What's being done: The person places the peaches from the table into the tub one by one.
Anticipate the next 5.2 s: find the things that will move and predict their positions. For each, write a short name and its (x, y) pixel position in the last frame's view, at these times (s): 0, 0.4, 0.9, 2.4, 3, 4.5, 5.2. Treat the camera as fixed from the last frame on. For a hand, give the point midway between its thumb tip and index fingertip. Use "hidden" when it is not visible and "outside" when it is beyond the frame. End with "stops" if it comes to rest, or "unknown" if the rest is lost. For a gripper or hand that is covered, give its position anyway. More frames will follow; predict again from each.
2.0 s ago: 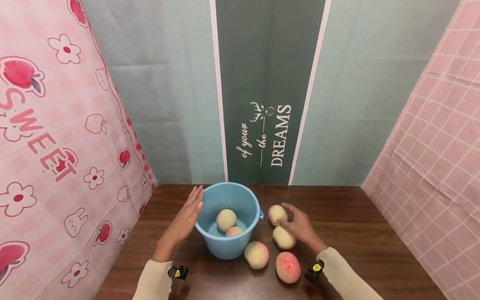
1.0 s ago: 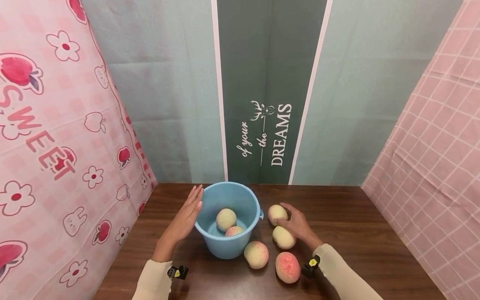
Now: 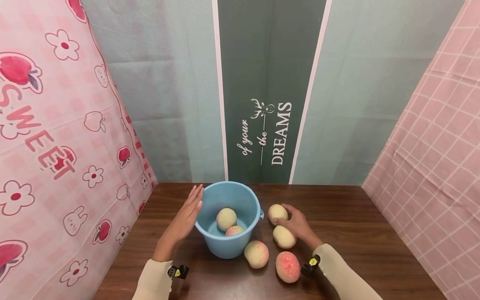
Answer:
pale yellow peach with pink blush: (277, 214) (278, 215) (275, 213) (280, 207) (279, 203) (278, 194) (276, 192)
right hand: (284, 214) (284, 214) (283, 214) (287, 208) (286, 205) (287, 195) (285, 193)

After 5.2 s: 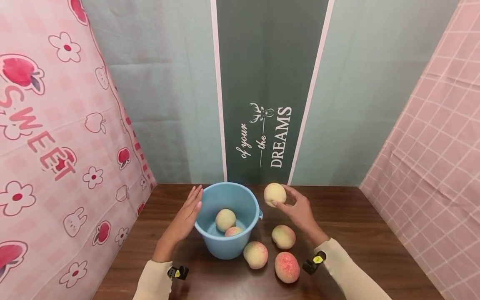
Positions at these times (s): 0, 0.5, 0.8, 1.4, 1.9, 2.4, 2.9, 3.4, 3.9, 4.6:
pale yellow peach with pink blush: (275, 195) (271, 194) (270, 194) (263, 196) (257, 201) (251, 205) (250, 205) (247, 207) stops
right hand: (283, 196) (280, 196) (278, 195) (271, 197) (265, 201) (258, 205) (257, 206) (254, 208) stops

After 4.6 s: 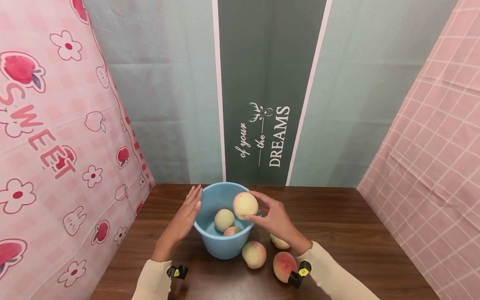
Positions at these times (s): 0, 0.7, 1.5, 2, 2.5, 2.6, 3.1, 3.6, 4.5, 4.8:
pale yellow peach with pink blush: (245, 206) (238, 222) stops
right hand: (253, 206) (254, 208) (258, 210) (262, 212) (267, 216) (268, 217) (272, 220) (278, 221) (282, 225) (283, 226)

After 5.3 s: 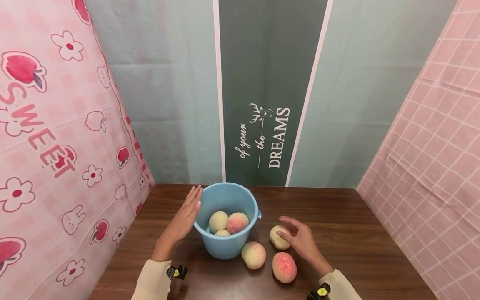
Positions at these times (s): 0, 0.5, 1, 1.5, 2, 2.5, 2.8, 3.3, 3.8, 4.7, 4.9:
pale yellow peach with pink blush: (280, 238) (280, 238) (280, 238) (280, 239) (279, 238) (278, 238) (279, 234) (281, 231) (281, 228) (281, 222) (280, 221)
right hand: (284, 228) (285, 230) (285, 231) (284, 234) (284, 235) (283, 235) (283, 231) (286, 228) (287, 224) (287, 219) (287, 219)

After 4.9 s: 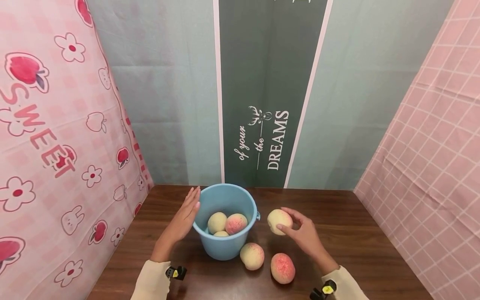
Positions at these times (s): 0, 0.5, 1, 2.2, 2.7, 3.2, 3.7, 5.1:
pale yellow peach with pink blush: (280, 222) (281, 220) (282, 216) (277, 209) (270, 207) (263, 206) (258, 206) (244, 207)
right hand: (286, 220) (287, 218) (288, 214) (284, 207) (277, 205) (269, 205) (263, 204) (248, 206)

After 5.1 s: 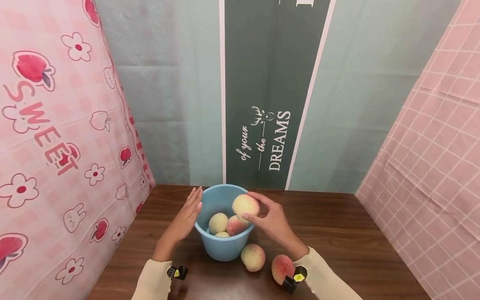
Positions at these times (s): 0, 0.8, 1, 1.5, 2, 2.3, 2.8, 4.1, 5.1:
pale yellow peach with pink blush: (246, 208) (237, 212) (236, 212) (226, 231) stops
right hand: (250, 206) (240, 211) (238, 212) (237, 212) (241, 213) (246, 212) (255, 211) (279, 229) (286, 247)

